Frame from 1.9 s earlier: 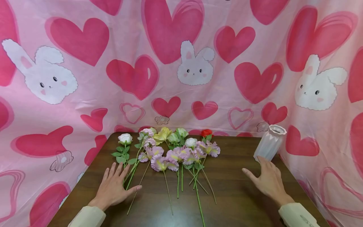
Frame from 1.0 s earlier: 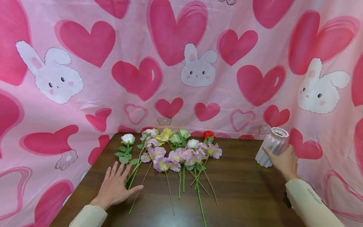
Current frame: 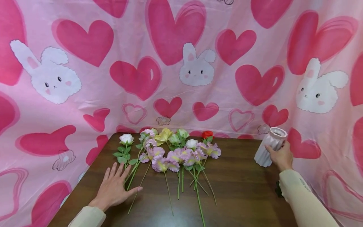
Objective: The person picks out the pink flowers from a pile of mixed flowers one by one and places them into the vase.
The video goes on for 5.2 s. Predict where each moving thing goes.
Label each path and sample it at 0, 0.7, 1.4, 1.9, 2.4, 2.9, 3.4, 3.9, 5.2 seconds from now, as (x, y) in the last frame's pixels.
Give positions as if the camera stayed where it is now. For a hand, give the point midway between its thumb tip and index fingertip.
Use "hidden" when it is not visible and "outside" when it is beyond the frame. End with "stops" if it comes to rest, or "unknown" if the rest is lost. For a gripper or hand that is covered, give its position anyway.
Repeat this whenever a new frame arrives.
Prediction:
white ribbed vase: (271, 146) (270, 146) (268, 147) (262, 147) (256, 148) (246, 148) (238, 148) stops
right hand: (279, 144) (278, 146) (274, 147) (268, 148) (262, 148) (253, 147) (244, 147) (241, 147) (239, 154)

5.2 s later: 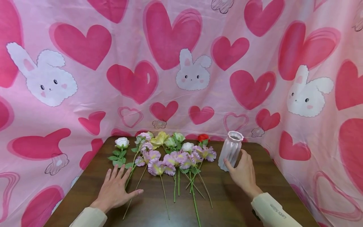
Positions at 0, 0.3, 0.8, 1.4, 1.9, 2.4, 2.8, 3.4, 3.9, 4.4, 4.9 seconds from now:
pink rose sprig with two blooms: (142, 146) (142, 146) (142, 146) (142, 146) (142, 146) (141, 146) (141, 145) (144, 139) (151, 132) (165, 129) (175, 127)
left hand: (135, 181) (135, 181) (135, 181) (127, 181) (121, 188) (118, 192) (118, 192) (124, 185) (134, 181) (146, 180) (158, 181)
right hand: (234, 156) (227, 163) (214, 173) (211, 179) stops

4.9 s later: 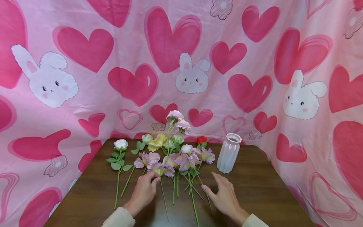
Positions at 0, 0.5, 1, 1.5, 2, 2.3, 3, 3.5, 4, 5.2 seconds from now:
pink rose sprig with two blooms: (175, 129) (184, 128) (190, 127) (200, 129) (209, 132) (213, 134) (217, 136) (219, 135) (227, 127) (251, 111)
left hand: (158, 182) (170, 182) (176, 181) (182, 181) (185, 183) (186, 184) (187, 184) (189, 185) (181, 184) (161, 184)
right hand: (208, 181) (206, 179) (201, 176) (197, 172) (194, 170) (193, 170) (195, 172) (198, 171) (208, 163) (228, 145)

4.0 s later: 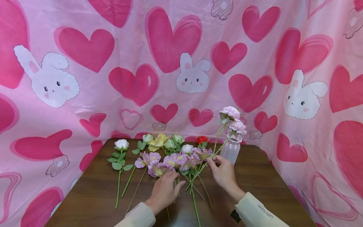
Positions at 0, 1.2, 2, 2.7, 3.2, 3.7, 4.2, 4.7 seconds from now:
pink rose sprig with two blooms: (228, 127) (251, 111) (274, 98) (277, 98) (257, 105) (247, 113) (247, 127) (248, 130)
left hand: (182, 183) (162, 183) (159, 186) (159, 187) stops
right hand: (208, 163) (229, 145) (245, 129) (249, 127) (243, 136) (237, 140) (240, 143) (237, 146)

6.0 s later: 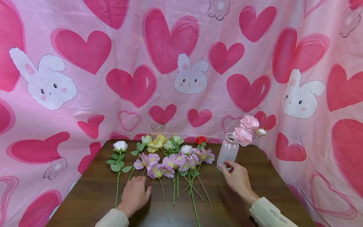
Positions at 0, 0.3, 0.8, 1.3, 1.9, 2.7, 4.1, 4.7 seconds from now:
lilac-pink flower with yellow center: (146, 161) (146, 161) (146, 161) (146, 162) (147, 162) (146, 156) (167, 145) (179, 147)
left hand: (147, 187) (142, 186) (136, 191) (135, 193) (135, 193) (134, 188) (155, 177) (164, 179)
right hand: (222, 165) (222, 169) (220, 173) (219, 174) (218, 176) (218, 178) (215, 179) (212, 179)

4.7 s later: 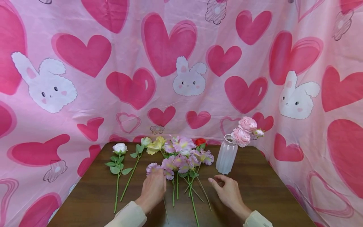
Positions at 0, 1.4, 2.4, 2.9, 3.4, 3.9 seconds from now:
lilac-pink flower with yellow center: (178, 148) (201, 153) (209, 155) (211, 157) (213, 157) (220, 151)
left hand: (164, 180) (185, 183) (193, 186) (195, 188) (196, 188) (188, 190)
right hand: (212, 180) (205, 179) (200, 178) (200, 177) (202, 177) (209, 171)

